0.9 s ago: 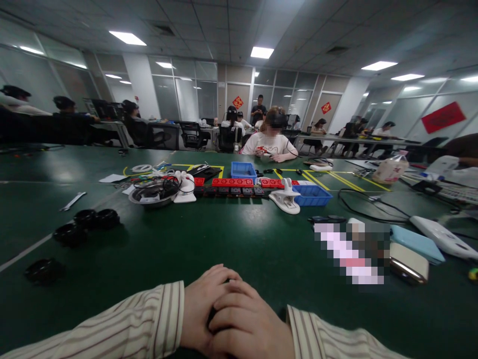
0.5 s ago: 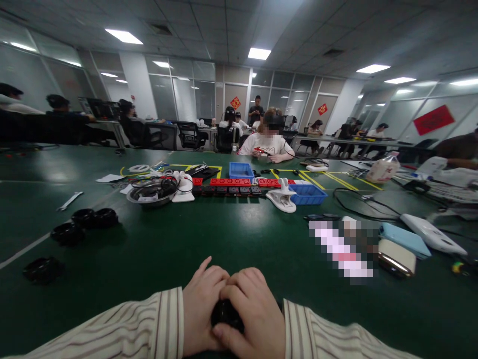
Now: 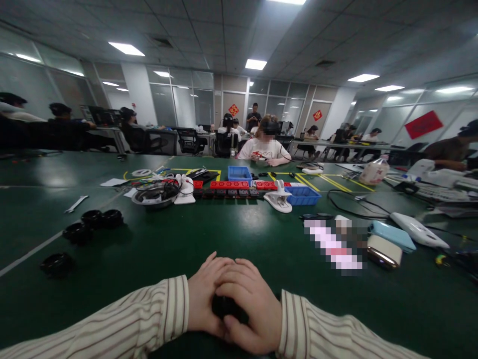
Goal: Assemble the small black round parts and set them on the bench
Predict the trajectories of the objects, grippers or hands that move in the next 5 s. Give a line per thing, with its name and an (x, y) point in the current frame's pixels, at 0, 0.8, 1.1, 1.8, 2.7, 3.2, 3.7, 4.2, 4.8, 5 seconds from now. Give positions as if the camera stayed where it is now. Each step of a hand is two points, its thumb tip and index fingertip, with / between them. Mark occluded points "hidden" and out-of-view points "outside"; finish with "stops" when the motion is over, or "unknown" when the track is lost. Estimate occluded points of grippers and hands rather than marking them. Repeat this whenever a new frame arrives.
black round plastic part: (228, 308) (219, 302) (230, 303) (218, 305) (217, 304) (229, 306) (229, 300) (228, 305) (231, 300) (229, 304)
left hand: (231, 335)/(244, 273) (222, 331)/(238, 289) (234, 334)/(236, 275) (225, 333)/(239, 289) (227, 331)/(233, 298) (231, 329)/(232, 296) (232, 334)/(237, 260) (226, 331)/(235, 293) (240, 334)/(236, 281) (232, 331)/(237, 294)
right hand: (230, 322)/(215, 300) (232, 318)/(220, 327) (219, 324)/(218, 287) (229, 324)/(223, 334) (219, 317)/(214, 323) (221, 309)/(224, 297) (226, 314)/(223, 286) (224, 310)/(221, 298) (223, 323)/(223, 281) (217, 313)/(221, 292)

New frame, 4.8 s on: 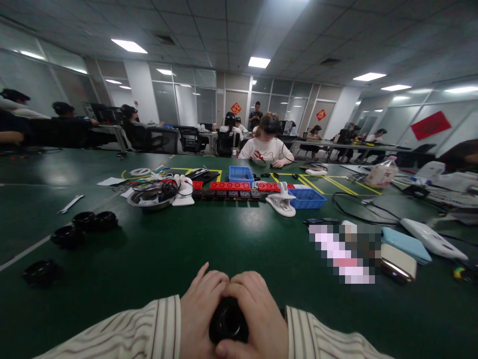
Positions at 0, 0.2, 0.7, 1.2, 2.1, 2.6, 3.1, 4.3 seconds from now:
black round plastic part: (229, 322) (227, 325) (217, 333) (226, 325) (226, 327) (229, 326) (232, 326) (226, 329)
left hand: outside/(234, 297) (229, 356)/(236, 310) outside/(242, 303) (224, 347)/(233, 309) (228, 352)/(232, 310) unknown
right hand: outside/(220, 299) (212, 341)/(217, 312) (219, 352)/(206, 343) (217, 338)/(217, 316) (216, 343)/(217, 319) outside unknown

